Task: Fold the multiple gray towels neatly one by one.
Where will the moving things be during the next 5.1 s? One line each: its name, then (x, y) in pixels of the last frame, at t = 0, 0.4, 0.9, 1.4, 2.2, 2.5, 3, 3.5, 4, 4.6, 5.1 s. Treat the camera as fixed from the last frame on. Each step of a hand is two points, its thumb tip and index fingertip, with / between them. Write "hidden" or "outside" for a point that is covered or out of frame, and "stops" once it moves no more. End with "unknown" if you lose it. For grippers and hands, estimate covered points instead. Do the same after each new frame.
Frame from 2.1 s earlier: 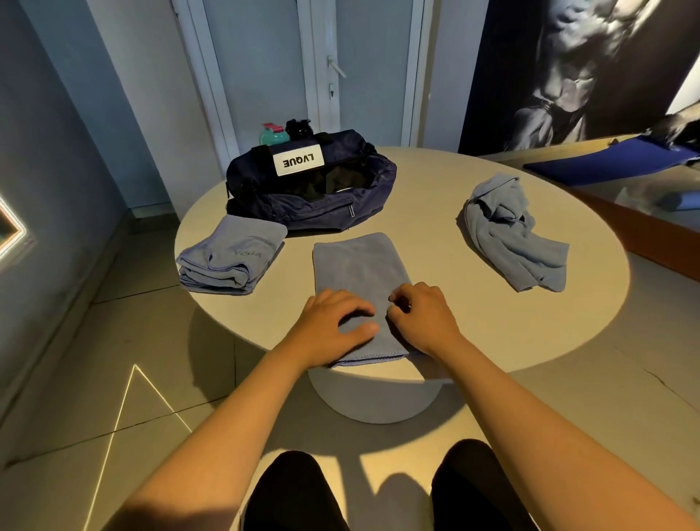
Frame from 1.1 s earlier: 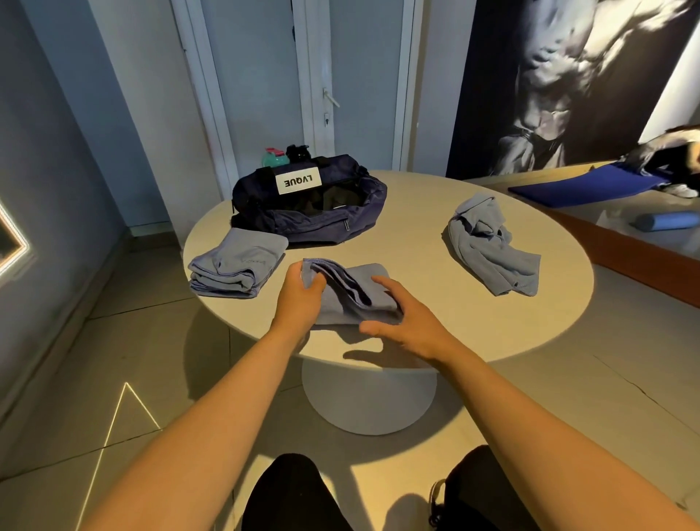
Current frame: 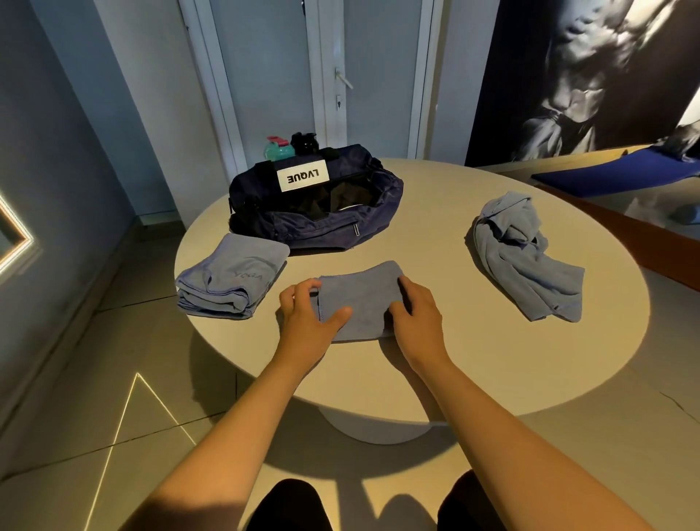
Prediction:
gray towel: (359, 302) (362, 302) (369, 311) (369, 312) (365, 317) (332, 310) (224, 227) (234, 260) (242, 251) (249, 254) (221, 253)
left hand: (348, 313)/(323, 287) (339, 305)/(335, 310) (321, 306)/(325, 282) (339, 320)/(343, 292) (335, 321)/(340, 300) (313, 311)/(327, 297) (206, 240)/(204, 221) (204, 269)/(201, 252) (208, 279)/(192, 254) (190, 285)/(197, 261) (173, 279)/(193, 286)
right hand: (396, 296)/(398, 274) (399, 309)/(396, 304) (409, 315)/(401, 304) (391, 321)/(390, 307) (390, 322)/(391, 316) (361, 296)/(356, 289) (259, 224)/(246, 206) (254, 251)/(297, 241) (274, 250)/(272, 226) (286, 246)/(282, 224) (245, 246)/(238, 234)

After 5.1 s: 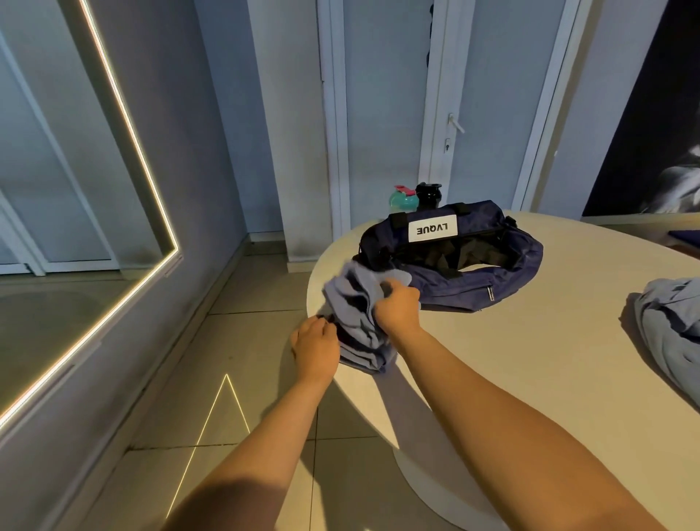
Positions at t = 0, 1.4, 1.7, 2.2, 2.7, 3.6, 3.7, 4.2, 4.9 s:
gray towel: (359, 303) (380, 307) (373, 304) (382, 305) (377, 315) stops
gray towel with FITNESS print: (673, 323) (673, 323) (673, 323) (673, 323) (673, 323) (606, 366) (602, 367) (527, 356) (499, 359)
gray towel: outside outside outside outside outside outside outside (641, 389) (686, 426)
left hand: (318, 325)/(332, 332) (363, 317)/(366, 302) (384, 318)/(378, 299) (397, 329)/(393, 303) (540, 386)/(549, 369) (603, 408)/(623, 397) (582, 400)/(609, 395) (542, 393)/(562, 382) (548, 380)/(550, 352)
right hand: (385, 301)/(378, 287) (392, 305)/(403, 290) (402, 313)/(397, 302) (422, 333)/(417, 318) (578, 390)/(568, 372) (680, 434)/(664, 413) (674, 430)/(667, 404) (633, 434)/(626, 405) (653, 431)/(652, 398)

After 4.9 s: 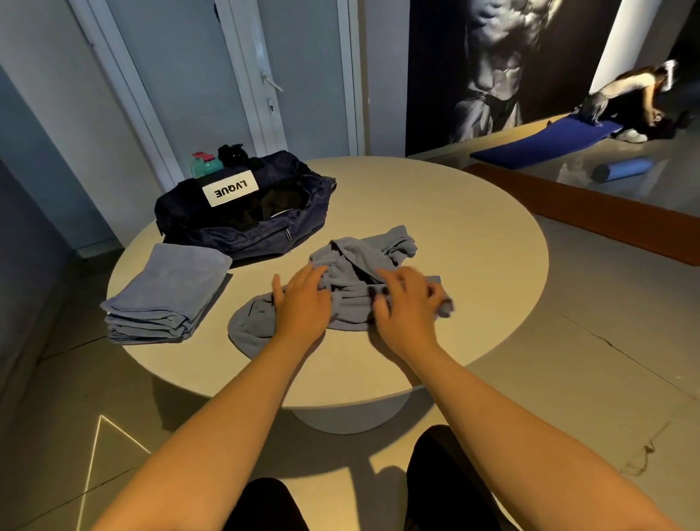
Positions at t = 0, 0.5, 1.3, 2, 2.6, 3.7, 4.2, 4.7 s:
gray towel with FITNESS print: (317, 287) (319, 291) (310, 285) (318, 306) (332, 294) (340, 338) (351, 359) (361, 357)
gray towel: (410, 285) (457, 279) (463, 250) (469, 247) (480, 237) (475, 244) stops
left hand: (321, 287)/(322, 265) (285, 273)/(290, 255) (300, 269)/(306, 234) (346, 270)/(345, 275) (356, 264)/(359, 252) (353, 304)/(353, 317) (353, 322)/(348, 307) (301, 325)/(321, 308)
right hand: (383, 295)/(381, 273) (424, 281)/(430, 271) (406, 247)/(426, 231) (394, 248)/(398, 245) (394, 239)/(394, 242) (356, 301)/(361, 310) (361, 330)/(353, 298) (374, 326)/(366, 297)

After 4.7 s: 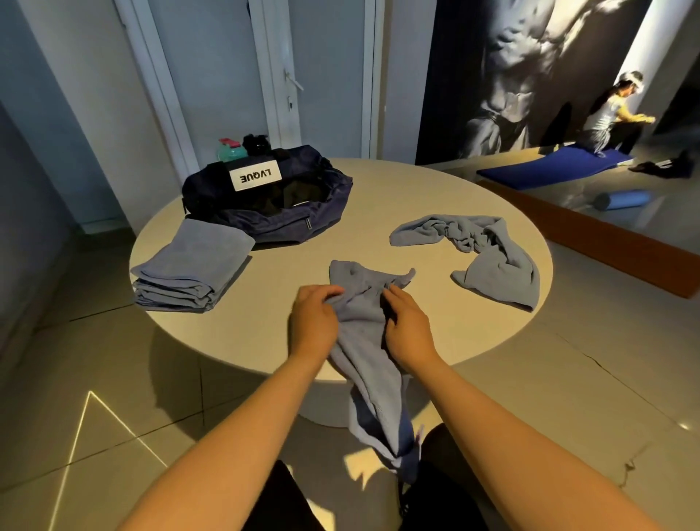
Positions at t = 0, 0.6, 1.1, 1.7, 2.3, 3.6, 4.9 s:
gray towel with FITNESS print: (366, 348) (351, 350) (351, 333) (378, 260) (382, 304) (342, 293) (383, 303)
gray towel: (488, 250) (488, 250) (488, 250) (488, 250) (488, 250) (462, 223) (427, 215)
left hand: (321, 307)/(341, 292) (342, 313)/(347, 297) (335, 308)/(324, 288) (326, 292)/(318, 280) (351, 307)/(339, 288) (443, 274)/(448, 262) (410, 335)/(395, 299)
right hand: (388, 314)/(383, 287) (366, 316)/(361, 306) (352, 306)/(364, 306) (370, 232)/(375, 233) (420, 310)/(419, 304) (442, 239)/(442, 252) (407, 318)/(400, 308)

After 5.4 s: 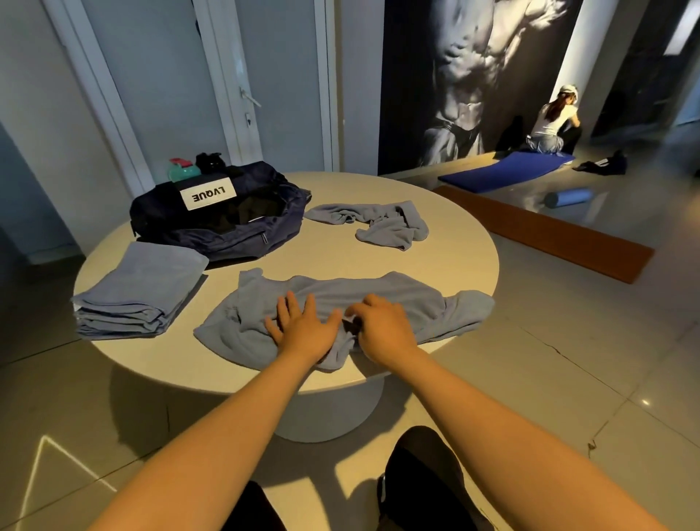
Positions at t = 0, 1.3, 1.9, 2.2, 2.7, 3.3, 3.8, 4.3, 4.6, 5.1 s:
gray towel with FITNESS print: (341, 311) (331, 304) (328, 305) (320, 311) (315, 324) (307, 325) (307, 318) (307, 315) (317, 313) (300, 318)
left hand: (332, 308)/(310, 291) (252, 316)/(250, 300) (269, 338)/(263, 312) (264, 340)/(260, 315) (312, 344)/(308, 332) (405, 292)/(397, 299) (403, 259)/(406, 253) (439, 296)/(435, 293) (430, 243)/(447, 249) (321, 290)/(338, 280)
right hand: (359, 322)/(353, 307) (298, 324)/(299, 315) (301, 322)/(301, 326) (301, 344)/(298, 333) (384, 342)/(382, 344) (464, 313)/(459, 316) (459, 272)/(455, 259) (458, 286)/(451, 281) (448, 254)/(434, 238) (374, 319)/(373, 306)

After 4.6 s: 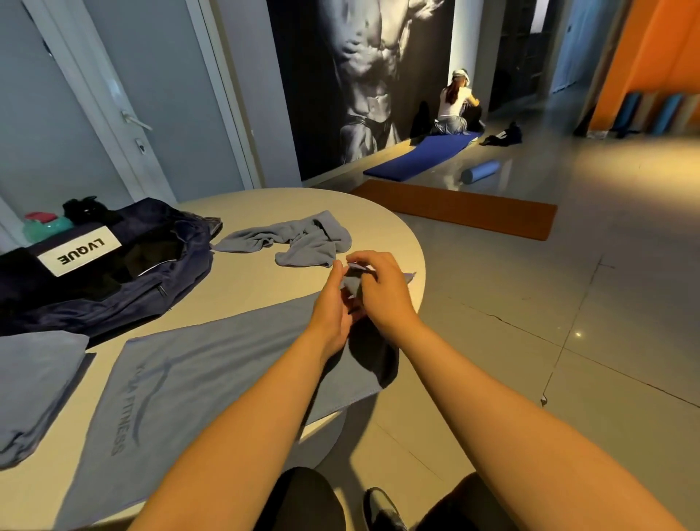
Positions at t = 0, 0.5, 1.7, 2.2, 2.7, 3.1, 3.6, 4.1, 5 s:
gray towel with FITNESS print: (230, 378) (215, 384) (256, 364) (248, 378) (256, 384) (248, 390) stops
left hand: (344, 264)/(365, 266) (235, 343)/(253, 328) (188, 381)/(196, 363) (151, 406)/(164, 390) (144, 448)/(152, 420) (128, 457)/(145, 435) (137, 448)/(154, 426) (152, 457)/(156, 431) (150, 447)/(155, 422)
right hand: (365, 274)/(346, 259) (303, 361)/(301, 343) (235, 396)/(227, 376) (193, 447)/(209, 449) (192, 451)/(187, 442) (189, 471)/(179, 457) (195, 441)/(192, 431) (190, 471)/(178, 458) (190, 455)/(178, 452)

